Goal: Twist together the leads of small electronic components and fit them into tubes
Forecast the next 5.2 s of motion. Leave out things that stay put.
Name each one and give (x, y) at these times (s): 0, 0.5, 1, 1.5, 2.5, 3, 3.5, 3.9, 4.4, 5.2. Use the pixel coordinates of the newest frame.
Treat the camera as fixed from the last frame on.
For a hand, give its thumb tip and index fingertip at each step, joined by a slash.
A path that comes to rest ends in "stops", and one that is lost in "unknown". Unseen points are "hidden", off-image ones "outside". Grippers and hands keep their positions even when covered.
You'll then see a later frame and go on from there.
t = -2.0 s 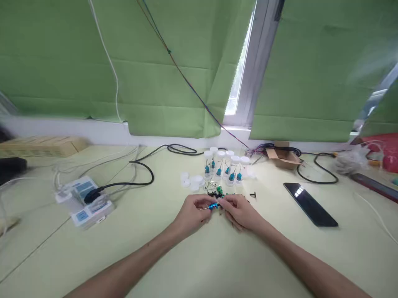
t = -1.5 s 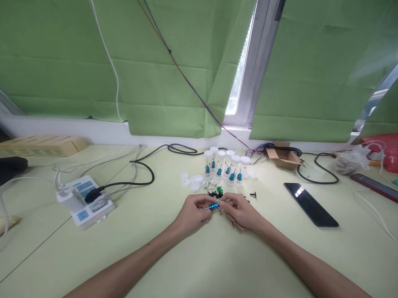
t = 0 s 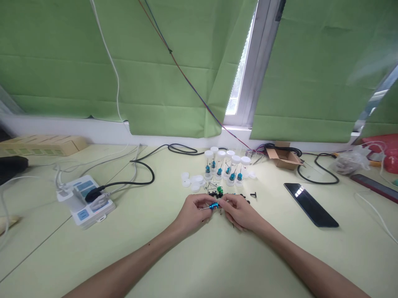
right hand: (219, 201)/(222, 211) (219, 203)/(221, 209) (218, 205)/(220, 205) (218, 205)/(220, 204) (219, 202)/(224, 213) (219, 203)/(224, 213) (218, 205)/(220, 207) (219, 202)/(219, 209) (219, 201)/(225, 216) (218, 201)/(223, 220)

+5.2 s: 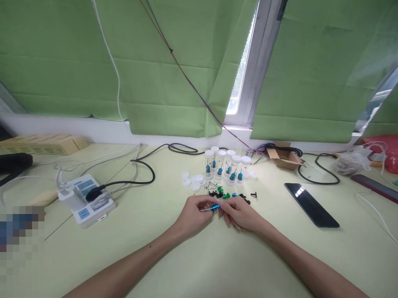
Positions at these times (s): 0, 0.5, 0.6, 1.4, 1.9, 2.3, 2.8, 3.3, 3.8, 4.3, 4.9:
right hand: (219, 201)/(223, 219) (219, 203)/(225, 216) (219, 202)/(225, 218) (219, 202)/(221, 209) (219, 203)/(227, 219) (218, 203)/(225, 220) (217, 217)/(229, 222) (218, 219)/(229, 218) (219, 207)/(227, 208) (219, 204)/(221, 204) (220, 199)/(230, 211)

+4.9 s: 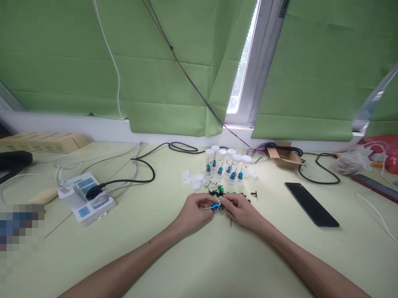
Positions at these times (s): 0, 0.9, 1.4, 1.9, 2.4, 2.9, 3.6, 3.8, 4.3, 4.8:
right hand: (220, 198)/(230, 210) (219, 207)/(221, 206) (219, 203)/(228, 213) (217, 204)/(227, 217) (218, 204)/(223, 210) (218, 201)/(228, 217) (217, 206)/(220, 206) (218, 207)/(220, 206) (218, 202)/(229, 215) (218, 203)/(223, 216)

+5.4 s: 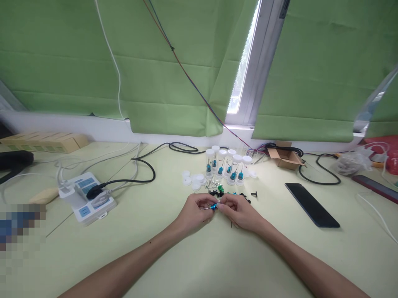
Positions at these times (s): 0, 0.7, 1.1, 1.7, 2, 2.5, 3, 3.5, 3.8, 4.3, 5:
left hand: (213, 213)/(219, 207) (213, 213)/(219, 207) (213, 213)/(219, 207) (214, 213)/(219, 207) (215, 212)/(219, 206) (214, 213)/(219, 208) (220, 212)/(220, 208) (223, 212)/(221, 210) (222, 213)/(220, 212) (223, 211)/(219, 210) (216, 194)/(220, 198)

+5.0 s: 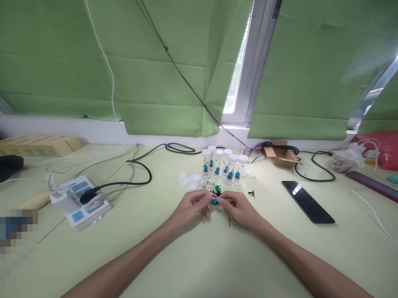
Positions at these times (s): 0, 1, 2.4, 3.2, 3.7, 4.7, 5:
blue metallic component with wire lead: (214, 202) (215, 204) (196, 195) (198, 194) (196, 190) (213, 206) (213, 205)
clear plastic tube: (248, 172) (248, 172) (253, 172) (259, 174) (241, 180) (217, 198) (217, 197)
left hand: (213, 194)/(217, 199) (218, 207)/(220, 201) (197, 197)/(198, 201) (201, 197)/(202, 198) (202, 192)/(201, 197) (217, 209)/(221, 208) (218, 207)/(221, 208)
right hand: (217, 199)/(220, 209) (218, 197)/(224, 212) (248, 173)/(258, 160) (253, 174)/(260, 168) (235, 180)/(241, 175) (215, 206)/(212, 198) (216, 207)/(212, 203)

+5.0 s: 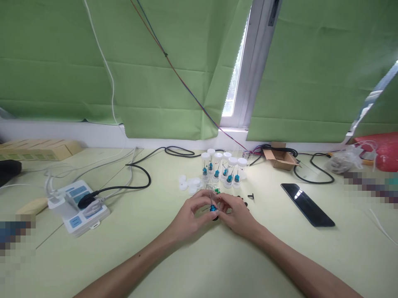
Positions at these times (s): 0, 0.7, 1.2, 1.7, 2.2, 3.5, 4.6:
blue metallic component with wire lead: (213, 209) (212, 214) (214, 215) (215, 216) (214, 212) (229, 190) (224, 191)
clear plastic tube: (216, 201) (207, 208) (208, 211) (208, 212) (207, 206) (211, 200) (211, 197)
left hand: (217, 211)/(221, 212) (216, 219)/(216, 219) (217, 218)/(221, 219) (218, 219)/(227, 218) (211, 206)/(221, 209) (202, 205)/(210, 192) (203, 205)/(211, 190)
right hand: (216, 211)/(212, 207) (225, 192)/(223, 201) (219, 200)/(214, 201) (219, 201)/(220, 207) (225, 194)/(227, 204) (245, 179)/(247, 189) (242, 180)/(245, 190)

